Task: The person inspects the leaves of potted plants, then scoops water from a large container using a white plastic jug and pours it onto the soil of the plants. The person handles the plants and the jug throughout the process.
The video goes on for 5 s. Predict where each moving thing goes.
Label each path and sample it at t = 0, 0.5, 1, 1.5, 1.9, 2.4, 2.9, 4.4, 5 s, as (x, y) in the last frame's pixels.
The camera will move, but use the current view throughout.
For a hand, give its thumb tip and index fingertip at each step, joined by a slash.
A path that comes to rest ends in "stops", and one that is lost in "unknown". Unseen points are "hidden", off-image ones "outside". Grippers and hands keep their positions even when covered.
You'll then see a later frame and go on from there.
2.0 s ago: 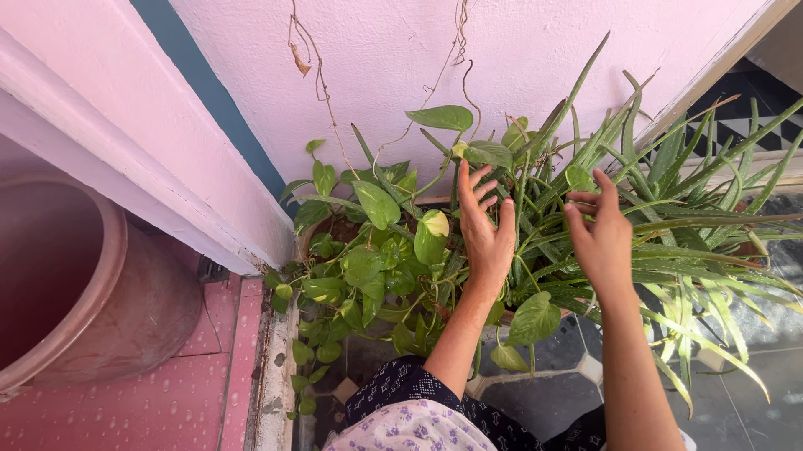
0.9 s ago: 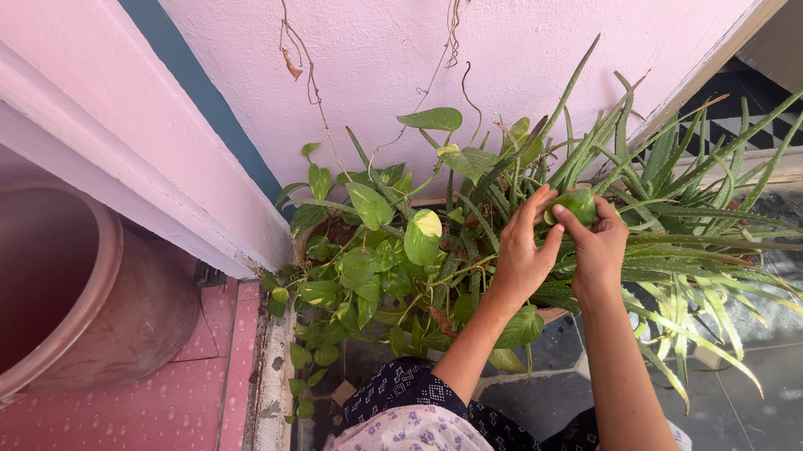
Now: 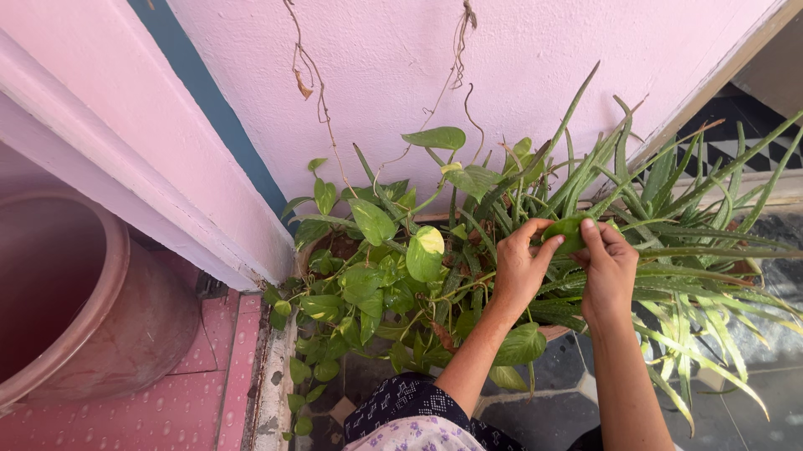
left hand: (561, 238)/(556, 225) (555, 236)/(553, 228) (554, 238)/(553, 228) (553, 241)/(553, 231) (552, 241)/(552, 231) (552, 243)/(554, 222) (565, 261)/(562, 219) (551, 237)/(556, 228) (547, 235)/(547, 230)
right hand: (588, 222)/(578, 226) (571, 239)/(574, 229) (575, 236)/(575, 229) (590, 229)/(577, 233) (570, 240)/(576, 230) (603, 230)/(583, 229) (604, 232)/(587, 231) (566, 241)/(572, 240) (559, 242)/(562, 227)

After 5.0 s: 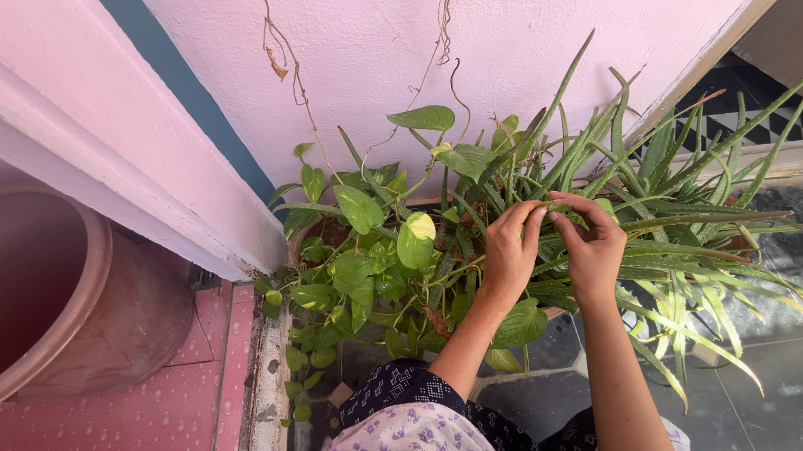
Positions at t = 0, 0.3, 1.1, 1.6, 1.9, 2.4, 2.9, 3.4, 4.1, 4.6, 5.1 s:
right hand: (555, 216)/(558, 201) (565, 205)/(556, 204) (559, 212)/(560, 197) (557, 218)/(561, 200) (557, 215)/(561, 210) (555, 217)/(559, 204) (556, 215)/(560, 204) (566, 209)/(560, 205) (574, 208)/(560, 202) (551, 221)/(561, 199) (567, 214)/(561, 211)

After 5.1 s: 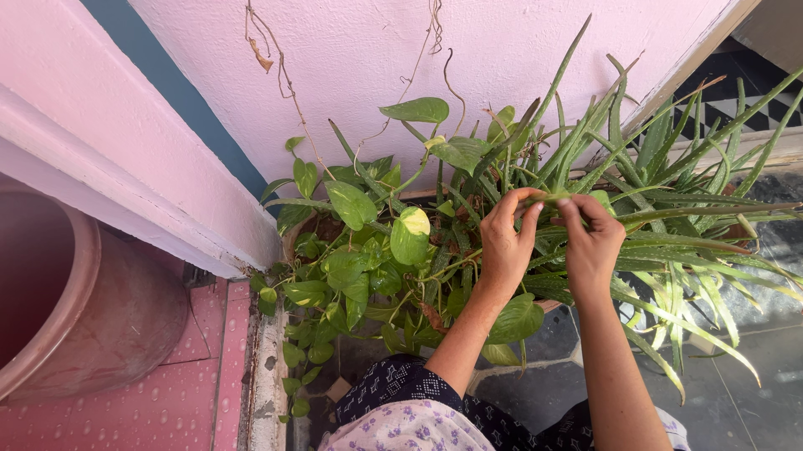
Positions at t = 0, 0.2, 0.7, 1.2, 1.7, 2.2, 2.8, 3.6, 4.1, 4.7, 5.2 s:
right hand: (565, 201)/(558, 198) (563, 202)/(557, 195) (566, 198)/(559, 196) (565, 198)/(557, 194) (563, 201)/(557, 196) (559, 202)/(556, 197) (559, 200)/(555, 196) (556, 199)/(552, 193) (564, 197)/(556, 196) (545, 203)/(545, 189) (549, 205)/(548, 197)

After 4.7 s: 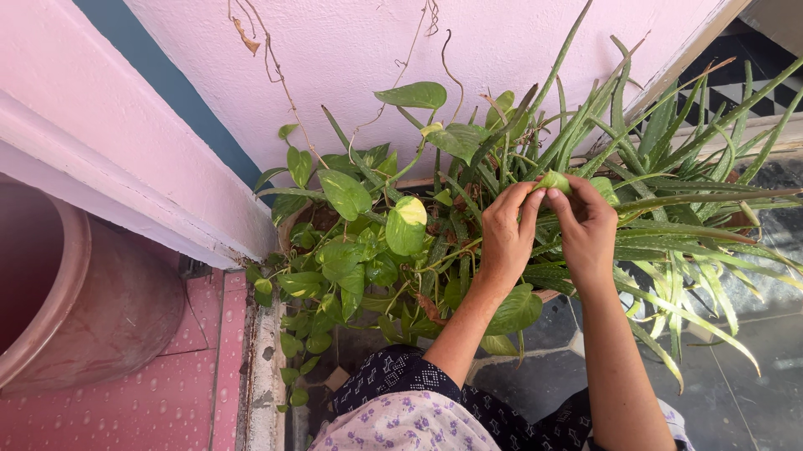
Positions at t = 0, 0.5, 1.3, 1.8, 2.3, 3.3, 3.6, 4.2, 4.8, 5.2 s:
small green pothos leaf: (553, 183) (558, 188) (555, 197) (553, 195) (558, 190) (574, 179) (572, 163) stops
green pothos leaf with yellow streaks: (602, 189) (602, 189) (602, 189) (602, 189) (602, 189) (602, 189) (602, 189) (602, 189) (585, 215) (580, 212)
long aloe vera leaf: (690, 198) (690, 198) (690, 198) (690, 198) (690, 198) (691, 206) (658, 212) (666, 201) (670, 254) (686, 213)
left hand: (541, 192)/(540, 185) (539, 190)/(544, 183) (535, 196)/(541, 183) (539, 197)/(541, 187) (542, 193)/(542, 190) (538, 199)/(545, 187) (542, 201)/(549, 192) (560, 223)/(570, 210) (570, 227)/(563, 212) (570, 214)/(561, 209)
right hand: (552, 191)/(553, 176) (556, 192)/(556, 183) (560, 196)/(553, 184) (561, 194)/(555, 182) (557, 194)/(555, 184) (633, 192)/(625, 164) (690, 206)/(710, 193) (726, 212)/(748, 197) (677, 187)/(669, 178) (687, 187)/(689, 173)

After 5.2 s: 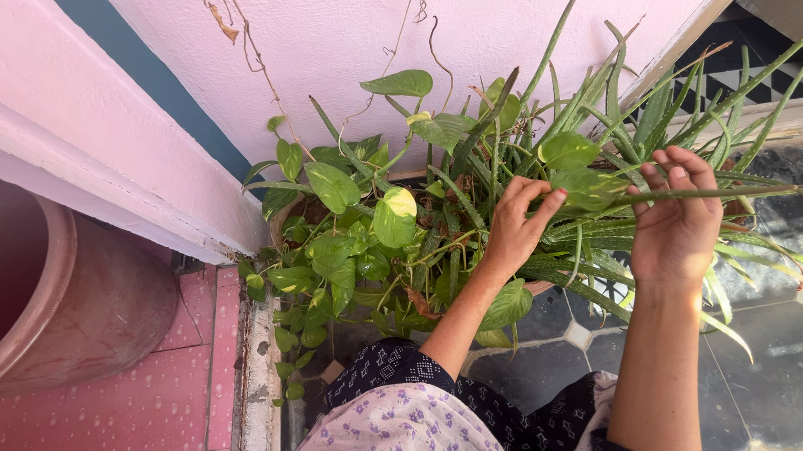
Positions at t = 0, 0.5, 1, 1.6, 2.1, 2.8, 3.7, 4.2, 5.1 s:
green pothos leaf with yellow streaks: (588, 188) (567, 170) (542, 162) (569, 170) (576, 174) (575, 175) (586, 195) (566, 198) (565, 187)
long aloe vera leaf: (678, 194) (658, 180) (675, 183) stops
left hand: (562, 198)/(553, 193) (543, 188)/(542, 194) (527, 184)/(532, 187) (549, 189)/(546, 202) (547, 188)/(546, 201) (550, 194)/(546, 189) (552, 194)/(552, 194) (543, 188)/(543, 186) (536, 181)/(537, 180)
right hand: (678, 169)/(680, 155) (695, 188)/(710, 179) (537, 197)/(547, 190) (588, 181)/(580, 199) (561, 190)/(575, 175) (564, 187)/(576, 175) (562, 180)/(572, 178) (605, 170)/(569, 164) (579, 175)/(576, 170)

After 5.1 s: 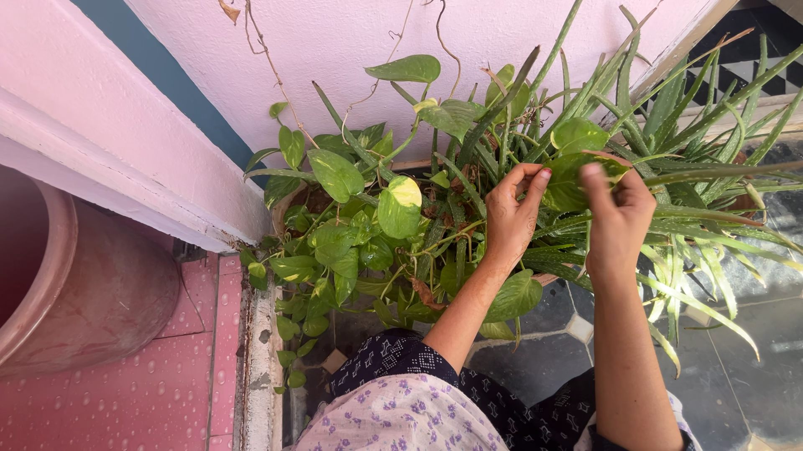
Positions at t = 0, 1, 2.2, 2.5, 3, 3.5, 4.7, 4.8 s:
left hand: (546, 174)/(547, 172) (544, 175)/(544, 173) (557, 182)/(548, 174) stops
right hand: (591, 168)/(589, 162) (598, 164)/(583, 169) (576, 176)/(577, 172) (611, 166)/(580, 175) (600, 165)/(578, 176) (571, 178)/(574, 168) stops

